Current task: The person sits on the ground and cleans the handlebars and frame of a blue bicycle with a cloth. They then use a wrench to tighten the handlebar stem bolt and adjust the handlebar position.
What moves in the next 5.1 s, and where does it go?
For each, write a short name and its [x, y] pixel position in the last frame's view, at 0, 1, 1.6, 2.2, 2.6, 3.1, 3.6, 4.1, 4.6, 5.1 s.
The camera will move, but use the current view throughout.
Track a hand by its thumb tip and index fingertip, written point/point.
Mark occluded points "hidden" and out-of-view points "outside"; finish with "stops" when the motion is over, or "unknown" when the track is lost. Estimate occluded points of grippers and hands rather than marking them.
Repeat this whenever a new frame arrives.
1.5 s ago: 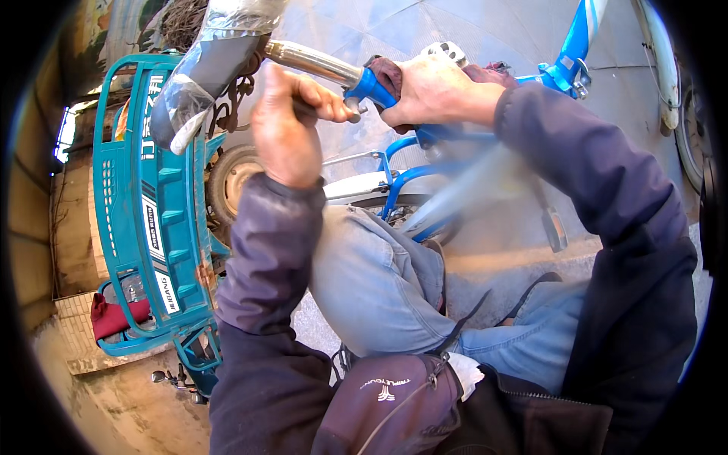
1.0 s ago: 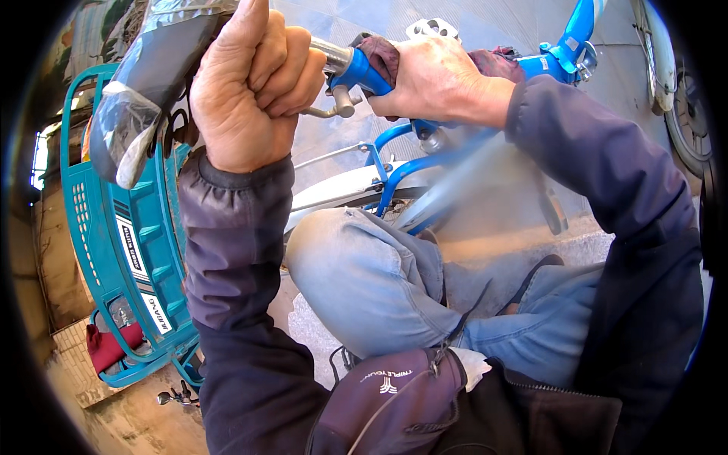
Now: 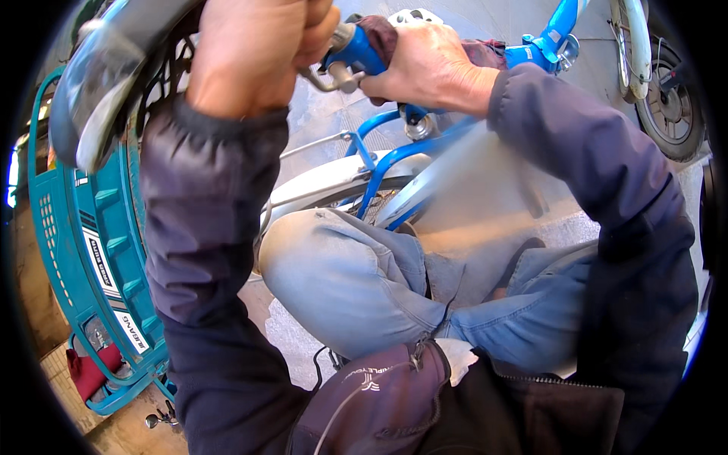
maroon cleaning cloth: [381, 39] [387, 38] [398, 29] [430, 36] [433, 129] [400, 157] [387, 130] [364, 115] [403, 180] [517, 59]
metal seat clamp lever: [316, 82] [293, 52] stops
left hand: outside/[283, 5] [293, 44]/[318, 28] [280, 57]/[295, 57] [328, 88]/[326, 84] [356, 105]/[356, 99] [377, 130]/[374, 105] [329, 102]/[362, 82] [322, 77]/[334, 64] [400, 133]/[413, 123] [361, 103]/[366, 103]
right hand: [372, 84]/[383, 57] [378, 85]/[399, 69] [378, 69]/[388, 49] [444, 56]/[440, 40] [455, 141]/[451, 126] [376, 169]/[377, 141] [406, 103]/[402, 106] [421, 146]/[414, 147] [398, 177]/[404, 132] [527, 58]/[522, 19]

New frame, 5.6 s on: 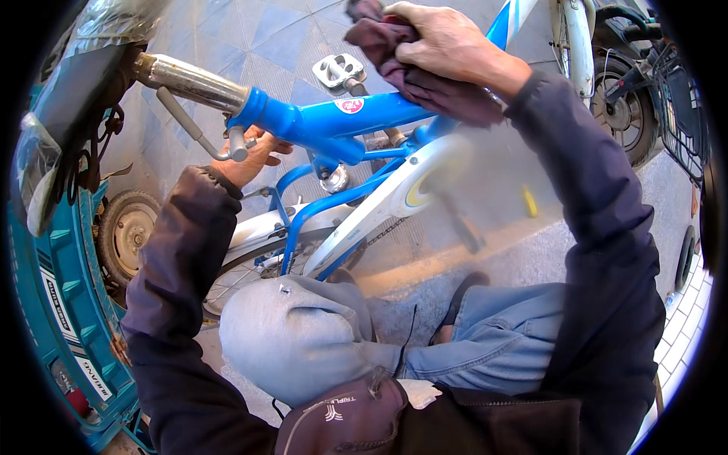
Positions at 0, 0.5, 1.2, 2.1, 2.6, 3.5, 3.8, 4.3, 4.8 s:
maroon cleaning cloth: [415, 71] [391, 50] [439, 62] [369, 75] [380, 91] [455, 262] [428, 338] [423, 323] [425, 175]
left hand: [285, 127]/[287, 126] [321, 137]/[325, 131] [335, 60]/[350, 73] [341, 62]/[353, 72] [328, 62]/[342, 75] [336, 60]/[352, 76] [343, 63]/[364, 82] [326, 64]/[347, 82] [345, 67]/[365, 86]
right hand: [394, 56]/[386, 15] [395, 44]/[383, 31] [439, 42]/[422, 28] [380, 66]/[361, 59] [379, 80]/[358, 81] [492, 283]/[473, 259] [387, 218]/[359, 191] [382, 197]/[351, 176] [460, 172]/[437, 144]

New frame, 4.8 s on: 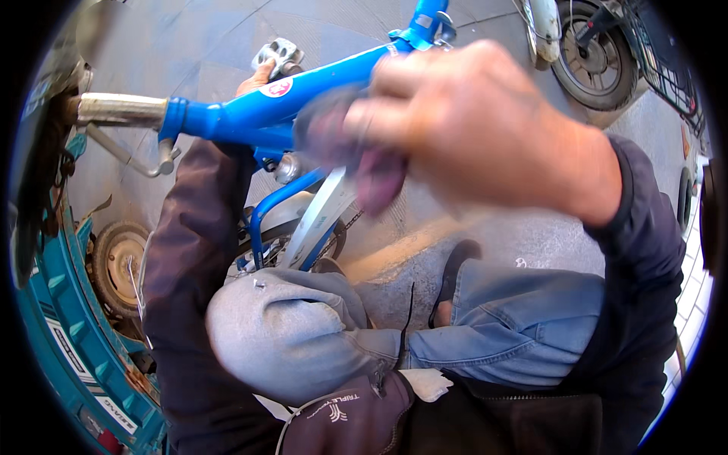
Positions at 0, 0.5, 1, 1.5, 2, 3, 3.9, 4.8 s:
maroon cleaning cloth: [353, 148] [259, 102] [373, 124] [305, 134] [145, 123] [128, 137] [92, 152] [114, 146]
left hand: [278, 56]/[303, 70] [277, 61]/[299, 66] [242, 62]/[260, 66] [55, 153]/[71, 129] unknown
right hand: [396, 136]/[357, 110] [319, 96]/[280, 76] [388, 122]/[354, 98] [287, 101]/[276, 72] [87, 108]/[116, 79] [80, 142]/[82, 136] [59, 168]/[59, 159] [73, 149]/[77, 135]

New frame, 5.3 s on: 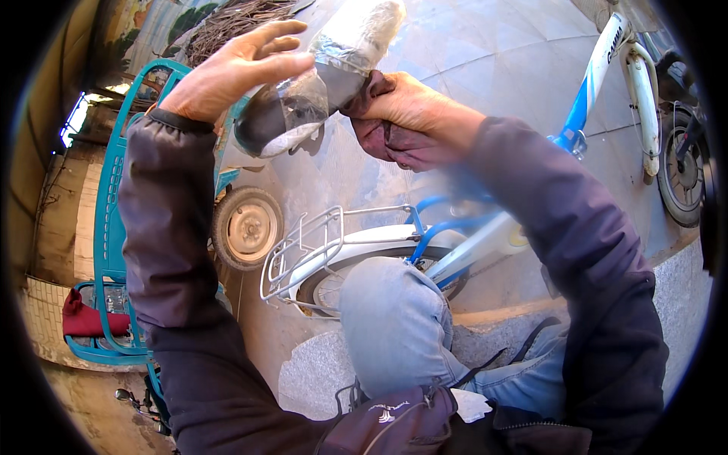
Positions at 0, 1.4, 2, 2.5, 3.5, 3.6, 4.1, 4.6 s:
maroon cleaning cloth: [384, 131] [392, 123] [429, 129] [403, 123] [421, 118] [373, 182] [346, 227] [270, 262]
left hand: [305, 63]/[304, 29] [281, 74]/[290, 61] [276, 61]/[298, 62] [272, 71]/[291, 64] [278, 87]/[281, 55] [272, 88]/[276, 53] [261, 61]/[291, 65] [273, 57]/[301, 58]
right hand: [350, 111]/[356, 104] [372, 106]/[373, 106] [408, 135]/[396, 123] [392, 121]/[380, 117] [413, 124]/[414, 102] [394, 174]/[385, 145] [311, 206]/[313, 206] [285, 268]/[264, 245]

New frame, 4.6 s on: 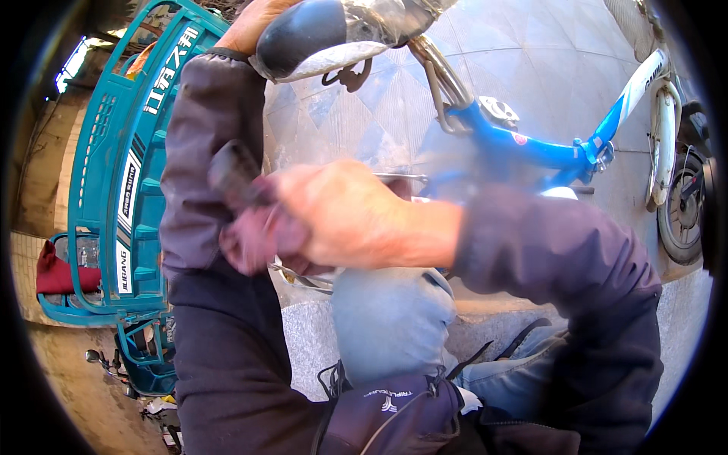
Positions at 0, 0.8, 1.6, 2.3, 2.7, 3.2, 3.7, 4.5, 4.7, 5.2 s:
maroon cleaning cloth: [264, 222] [325, 175] [395, 139] [389, 148] [340, 155] [361, 192] [462, 86] [432, 133] [402, 161] [398, 93]
left hand: outside [290, 8]/outside outside [291, 20]/outside [291, 26]/outside [295, 31]/outside [299, 8]/outside [455, 213]/[425, 124] [396, 172]/[386, 139] [353, 88]/[367, 77]
right hand: [283, 231]/[259, 200] [306, 155]/[310, 144] [386, 61]/[367, 80] [376, 94]/[368, 116] [318, 101]/[336, 114] [342, 153]/[360, 155] [474, 81]/[476, 74] [431, 111]/[424, 93] [408, 159]/[409, 141] [472, 103]/[480, 103]

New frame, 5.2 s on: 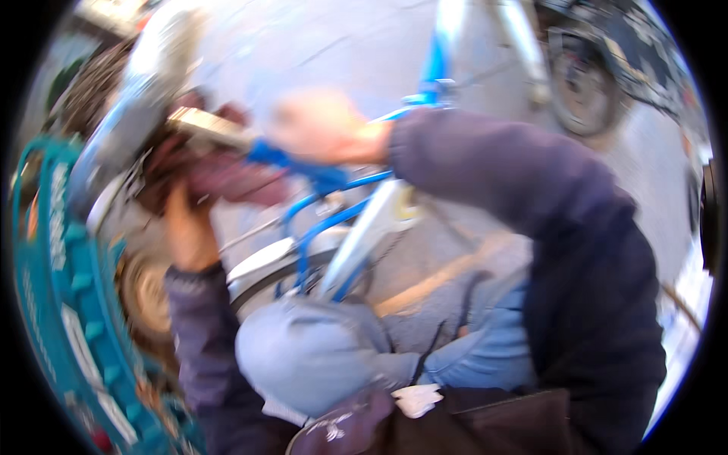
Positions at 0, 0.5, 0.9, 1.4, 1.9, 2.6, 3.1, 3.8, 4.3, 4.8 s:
maroon cleaning cloth: [210, 165] [220, 171] [211, 206] [209, 216] [415, 52] [437, 45] [433, 16] outside [420, 74] [413, 86]
left hand: [171, 186]/[181, 166] [209, 172]/[191, 154] [195, 191]/[192, 182] [218, 215]/[219, 183] [189, 195]/[188, 189] [234, 162]/[230, 148] [237, 169]/[230, 153] [239, 163]/[234, 147] [242, 152]/[245, 138] [239, 153]/[239, 136]
right hand: [272, 137]/[286, 128] [272, 142]/[287, 147] [287, 136]/[299, 133] [258, 255]/[213, 166] [425, 56]/[412, 36] [460, 49]/[443, 29] [428, 20]/outside outside [407, 84]/[417, 79] [392, 95]/[397, 86]

